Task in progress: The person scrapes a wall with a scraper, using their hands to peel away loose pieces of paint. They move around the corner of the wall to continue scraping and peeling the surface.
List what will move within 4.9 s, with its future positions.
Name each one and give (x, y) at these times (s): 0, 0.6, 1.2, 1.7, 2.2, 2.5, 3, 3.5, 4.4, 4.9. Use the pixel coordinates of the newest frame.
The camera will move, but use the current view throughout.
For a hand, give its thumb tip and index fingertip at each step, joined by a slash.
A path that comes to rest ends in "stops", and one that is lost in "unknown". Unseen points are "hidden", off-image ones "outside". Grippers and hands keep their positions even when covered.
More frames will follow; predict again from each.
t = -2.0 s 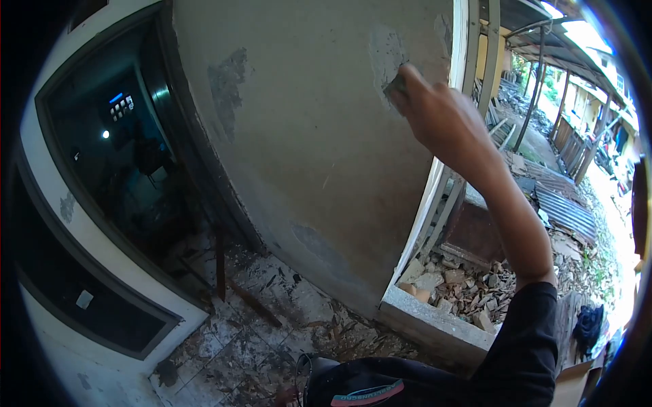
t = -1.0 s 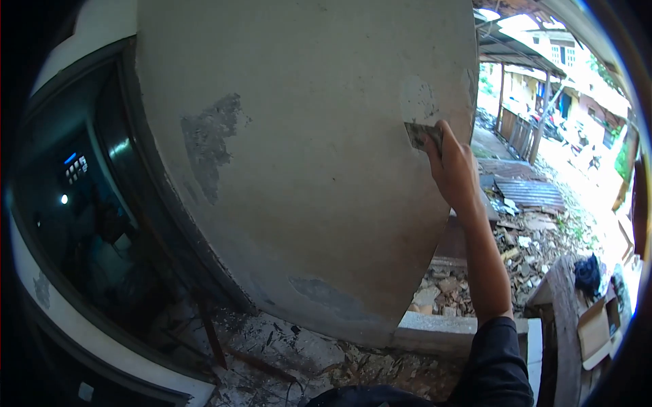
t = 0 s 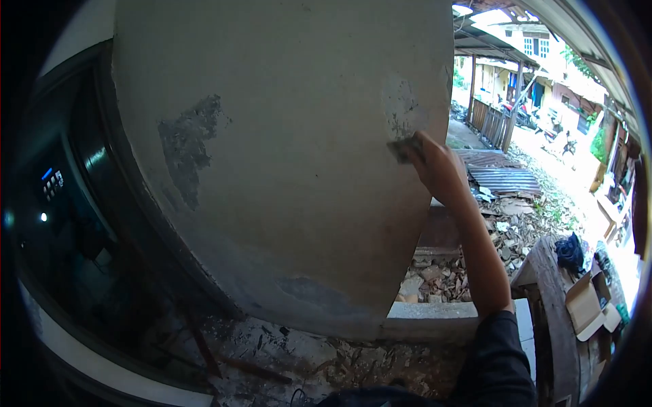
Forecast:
small flat metal scraper: (404, 149) (399, 324) (400, 293) (418, 165) (420, 156) (416, 155) (417, 156) (419, 156) (421, 146) (420, 144)
left hand: (290, 394)/(292, 395) (308, 375)/(310, 373) (404, 302)/(400, 282) (412, 191)/(429, 164) (418, 177)/(431, 153) (413, 177)/(426, 151) (413, 177)/(429, 152) (418, 178)/(432, 154) (419, 168)/(433, 143) (418, 166)/(432, 142)
right hand: (408, 152)/(415, 147) (402, 331)/(398, 327) (422, 337)/(425, 305) (436, 323)/(438, 293) (446, 321)/(449, 293) (445, 314)/(451, 285) (441, 319)/(445, 290) (442, 320)/(446, 291) (436, 326)/(439, 296) (441, 332)/(444, 302)

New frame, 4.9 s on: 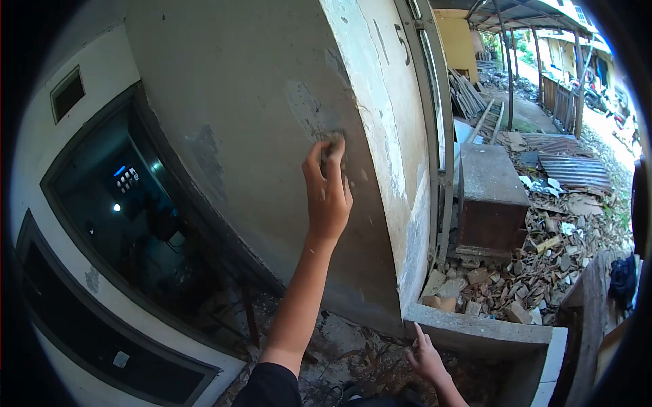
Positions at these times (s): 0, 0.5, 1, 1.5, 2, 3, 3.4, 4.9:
small flat metal scraper: (330, 147) (329, 139) (319, 108) (327, 123) (329, 136) (329, 124) (327, 121) (327, 131)
left hand: (338, 171)/(342, 142) (335, 162)/(342, 132) (329, 138)/(334, 105) (336, 142)/(338, 117) (332, 156)/(342, 133) stops
right hand: (407, 354)/(420, 323) (409, 353)/(422, 321) (405, 354)/(417, 322) (413, 354)/(428, 321) (414, 354)/(428, 321) (420, 356)/(435, 324) (407, 355)/(418, 323) (397, 364)/(408, 332)

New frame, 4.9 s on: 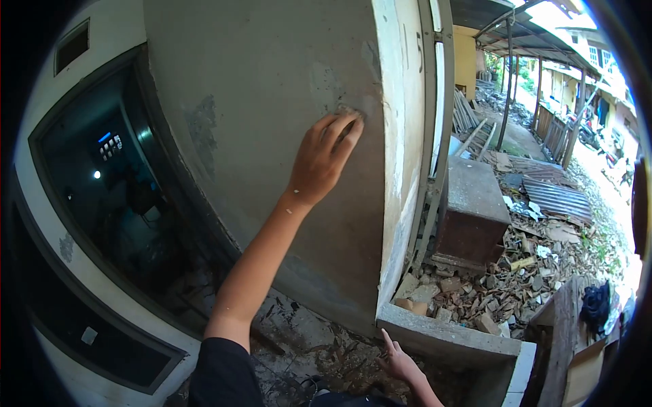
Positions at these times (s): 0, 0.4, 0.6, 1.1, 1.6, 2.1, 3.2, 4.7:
small flat metal scraper: (348, 120) (352, 99) (356, 98) (354, 105) (337, 106) (331, 120) (327, 259) (330, 166)
left hand: (345, 142)/(361, 123) (340, 127)/(359, 119) (345, 122)/(364, 117) (339, 128)/(354, 126) (325, 123)/(335, 124) (315, 132)/(326, 134) (308, 271)/(317, 268) (229, 184)/(231, 180)
right hand: (376, 361)/(388, 330) (391, 363)/(407, 333) (394, 362)/(411, 333) (378, 357)/(390, 327) (345, 344)/(364, 318) (312, 339)/(336, 320) (305, 307)/(331, 291) (327, 177)/(333, 156)

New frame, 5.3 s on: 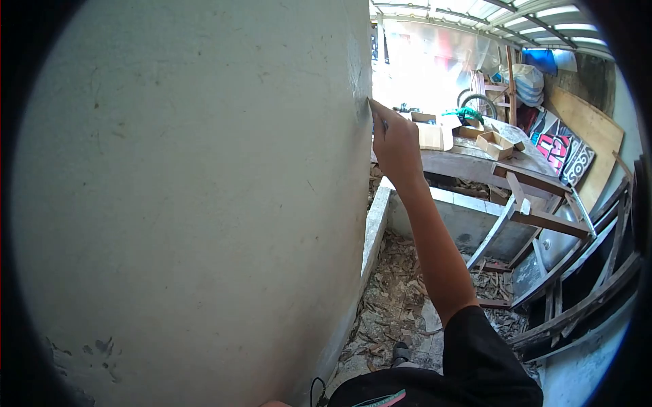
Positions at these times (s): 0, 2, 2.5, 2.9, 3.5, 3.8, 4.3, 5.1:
small flat metal scraper: (379, 118) (379, 111) (376, 117) (376, 114) (380, 102) (380, 101) hidden hidden
left hand: outside outside outside outside outside/(287, 405) outside/(280, 402) (279, 406)/(275, 399) (260, 393)/(245, 390)
right hand: (376, 109)/(371, 94) (380, 114)/(375, 98) (379, 125)/(374, 110) (382, 119)/(375, 105) (382, 110)/(376, 93) (386, 113)/(377, 96) (384, 122)/(379, 101) (439, 305)/(437, 304)

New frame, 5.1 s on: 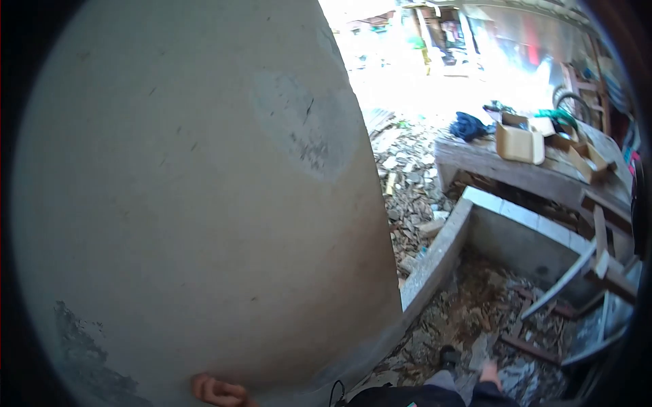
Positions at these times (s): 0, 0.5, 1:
left hand: (212, 382)/(204, 376) (324, 273)/(294, 258) (336, 219)/(325, 189)
right hand: (473, 356)/(474, 353) (496, 323)/(500, 323) (433, 199)/(430, 196)

